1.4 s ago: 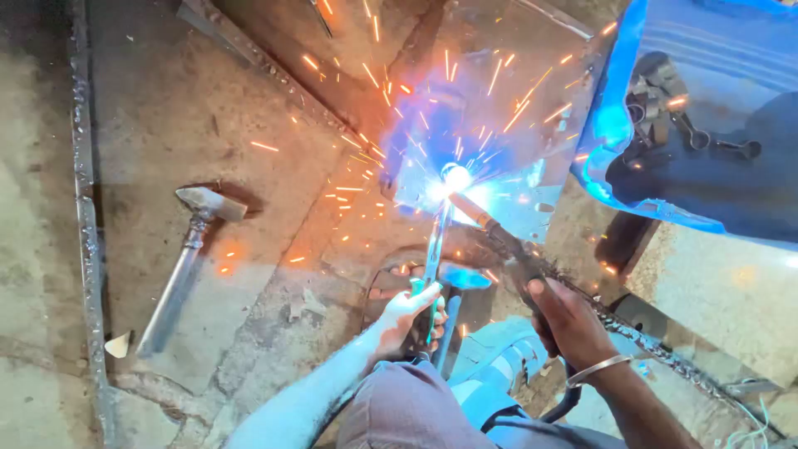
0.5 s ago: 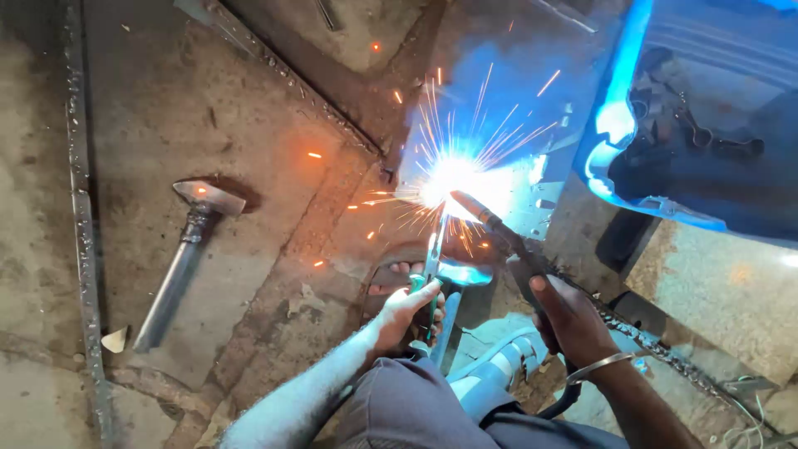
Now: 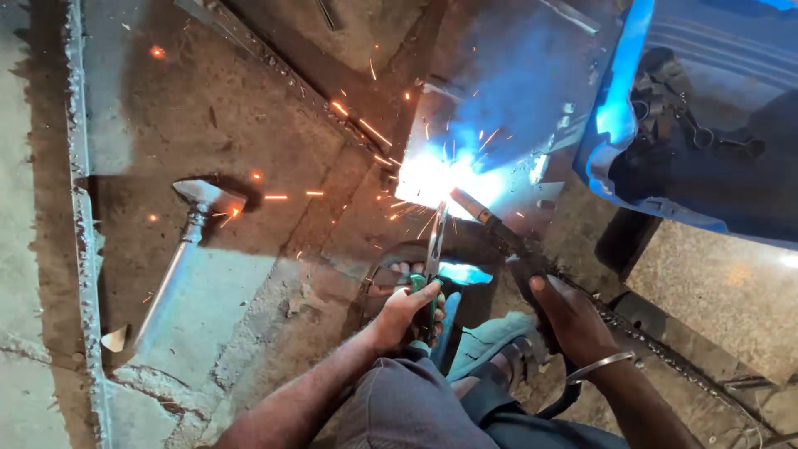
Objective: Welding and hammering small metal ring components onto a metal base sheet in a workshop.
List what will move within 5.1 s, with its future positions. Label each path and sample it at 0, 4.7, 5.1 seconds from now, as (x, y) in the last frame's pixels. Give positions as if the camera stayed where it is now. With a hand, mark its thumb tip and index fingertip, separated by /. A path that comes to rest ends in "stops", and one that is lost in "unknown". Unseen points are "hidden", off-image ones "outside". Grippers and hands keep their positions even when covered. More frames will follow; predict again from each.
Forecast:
green-handled long-nose pliers: (431, 272) (405, 148) (377, 234)
black welding torch: (521, 262) hidden (511, 244)
small metal ring clamp: (451, 182) (464, 81) (533, 152)
left hand: (435, 284)/(440, 302) (326, 88)/(325, 99) (396, 255)/(399, 270)

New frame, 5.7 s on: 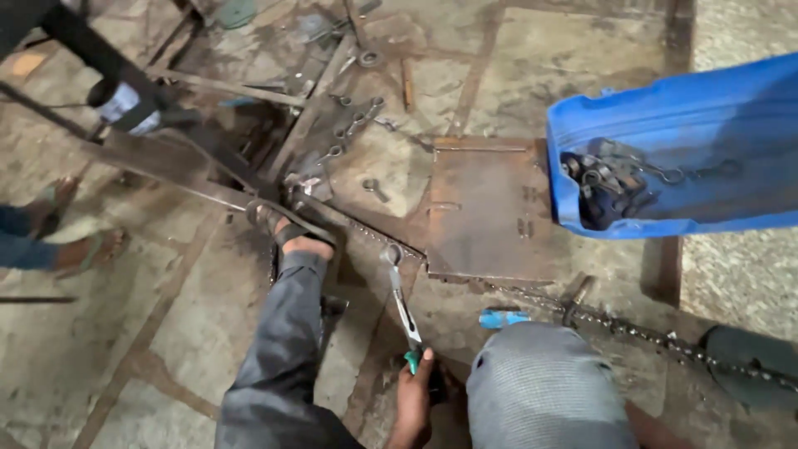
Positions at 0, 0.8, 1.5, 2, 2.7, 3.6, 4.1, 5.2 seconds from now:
green-handled long-nose pliers: (413, 339) (393, 359) (428, 333) (416, 340) (377, 366) (386, 374) (383, 363) (423, 323)
blue-headed hammer: (504, 321) (491, 261) (488, 310) (496, 317) (475, 339) (477, 345) (474, 347) (451, 325)
small metal ring clamp: (393, 259) (298, 327) (366, 302) (355, 312) (355, 312) (454, 276) (463, 269) (461, 261)
left hand: (426, 351)/(432, 366) (409, 369)/(417, 387) (438, 344)/(435, 358) (428, 349)/(421, 354) (389, 337)/(366, 333) (435, 292)/(444, 301) (400, 365)/(373, 367) (428, 340)/(432, 347)
right hand: (545, 398)/(544, 395) (501, 283)/(505, 279) (503, 334)/(514, 345) (495, 335)/(509, 347) (490, 367)/(510, 353) (489, 370)/(511, 360) (489, 374)/(507, 355) (471, 281)/(484, 268)

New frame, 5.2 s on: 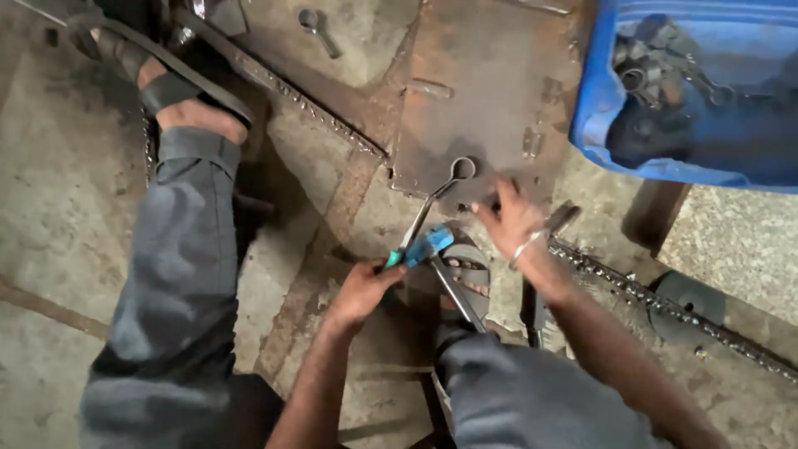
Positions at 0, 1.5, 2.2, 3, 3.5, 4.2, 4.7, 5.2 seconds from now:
green-handled long-nose pliers: (401, 249) (427, 257) (404, 200) (416, 238) (413, 253) (430, 260) (441, 247) (445, 243)
blue-headed hammer: (439, 262) (439, 262) (439, 266) (449, 265) (427, 243) stops
small metal ring clamp: (458, 173) (467, 183) (407, 124) (452, 154) (439, 155) (443, 163) stops
left hand: (403, 271)/(403, 277) (417, 273)/(426, 277) (412, 221)/(412, 225) (416, 260)/(424, 261) (418, 276)/(421, 277) (433, 287)/(437, 285) (447, 272)/(455, 271) (450, 267)/(458, 265)
right hand: (475, 208)/(493, 194) (470, 198)/(479, 162) (464, 322)/(474, 298) (462, 304)/(478, 294) (456, 148)/(444, 135) (467, 170)/(471, 152) (458, 282)/(464, 261) (453, 287)/(457, 278)

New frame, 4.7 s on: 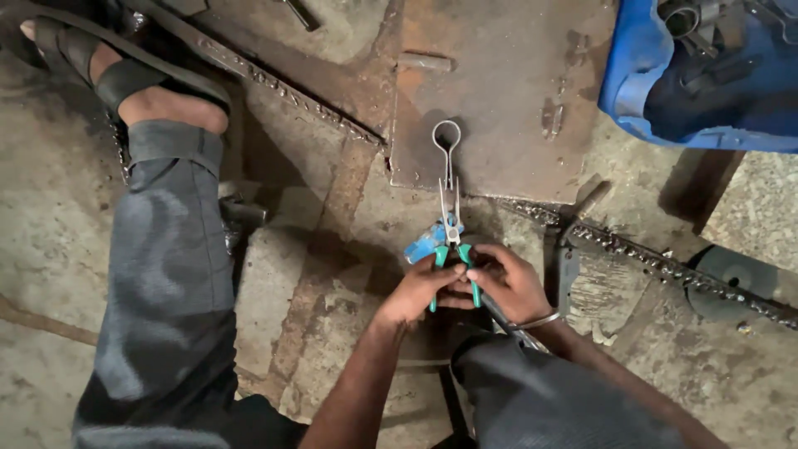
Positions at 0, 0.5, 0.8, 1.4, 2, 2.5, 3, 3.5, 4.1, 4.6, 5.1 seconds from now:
green-handled long-nose pliers: (451, 237) (456, 233) (456, 233) (454, 232) (447, 237) (451, 239) (368, 125) (359, 108) (353, 101) (363, 104) (428, 212)
blue-headed hammer: (431, 246) (431, 246) (431, 246) (431, 246) (431, 246) (431, 246) (454, 253) (472, 110) (452, 23) (476, 22) (462, 266)
small metal ring clamp: (446, 142) (446, 142) (451, 143) (449, 142) (446, 144) (453, 145) (419, 39) (421, 27) (416, 30) (412, 32) (431, 109)
left hand: (460, 266)/(469, 262) (463, 261)/(472, 255) (463, 259)/(470, 253) (462, 257)/(469, 250) (456, 246)/(464, 261) (463, 251)/(468, 266) (377, 149)/(366, 163) (361, 130)/(346, 137) (346, 131)/(337, 133) (353, 126)/(339, 131) (437, 231)/(446, 244)
right hand: (473, 274)/(478, 248) (468, 280)/(470, 267) (466, 279)/(472, 270) (465, 278)/(476, 272) (542, 274)/(555, 270) (526, 269)/(563, 258) (484, 298)/(502, 273) (495, 187)/(488, 191) (470, 113)/(471, 118) (487, 108)/(488, 129) (496, 306)/(499, 290)

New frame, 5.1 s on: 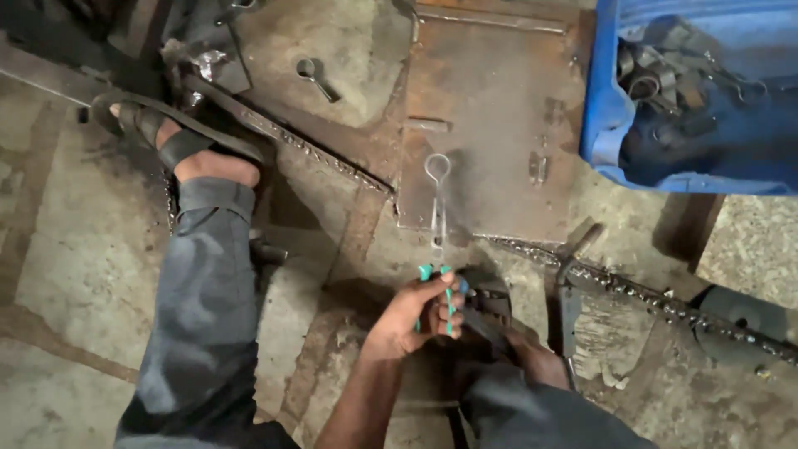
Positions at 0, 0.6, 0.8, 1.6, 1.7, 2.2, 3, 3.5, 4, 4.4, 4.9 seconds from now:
green-handled long-nose pliers: (438, 259) (452, 285) (452, 285) (448, 285) (448, 286) (450, 289) (448, 292) (449, 290) (449, 290) (448, 288) (428, 268)
black welding torch: (565, 312) (558, 299) (556, 304) (514, 278) (510, 275) (514, 280) (511, 282) (519, 282) (522, 283) (553, 278) (598, 283)
blue-headed hammer: (471, 312) (421, 311) stops
small metal ring clamp: (438, 173) (459, 207) (460, 207) (463, 207) (462, 209) (467, 212) (462, 207) (460, 199) (459, 201) (465, 207) (429, 185)
left hand: (447, 275)/(454, 288) (458, 299)/(464, 313) (459, 300)/(464, 313) (455, 300)/(460, 316) (455, 302)/(462, 320) (457, 306)/(462, 315) (456, 303)/(459, 316) (457, 304)/(457, 316) (454, 304)/(456, 316) (457, 300)/(464, 316) (440, 281)/(441, 296)
right hand: (506, 352)/(508, 336) (542, 305)/(592, 288) (546, 314)/(593, 301) (560, 300)/(570, 331) (555, 298)/(566, 326) (553, 302)/(566, 331) (546, 302)/(556, 326) (547, 303)/(556, 327) (545, 301)/(553, 326) (567, 296)/(561, 306) (591, 302)/(607, 300)

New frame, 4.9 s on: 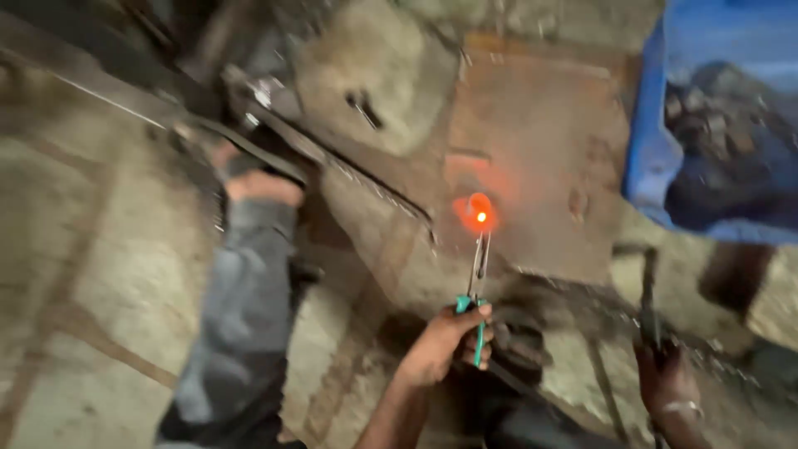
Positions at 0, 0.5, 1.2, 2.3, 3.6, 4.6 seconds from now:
green-handled long-nose pliers: (474, 293) (402, 95) (430, 323) (500, 325) (507, 314) (502, 312)
black welding torch: (651, 327) (602, 330) stops
small metal ring clamp: (480, 212) (425, 187) (345, 151) stops
left hand: (485, 307)/(485, 323) (421, 120)/(419, 126) (437, 340)/(441, 339) (514, 361)/(518, 363) (517, 343)/(525, 338) (509, 335)/(522, 344)
right hand: (642, 347)/(660, 346) (648, 325)/(675, 308) (664, 173)/(671, 169) (510, 329)/(511, 328) (516, 322)/(519, 320) (512, 318)/(513, 312)

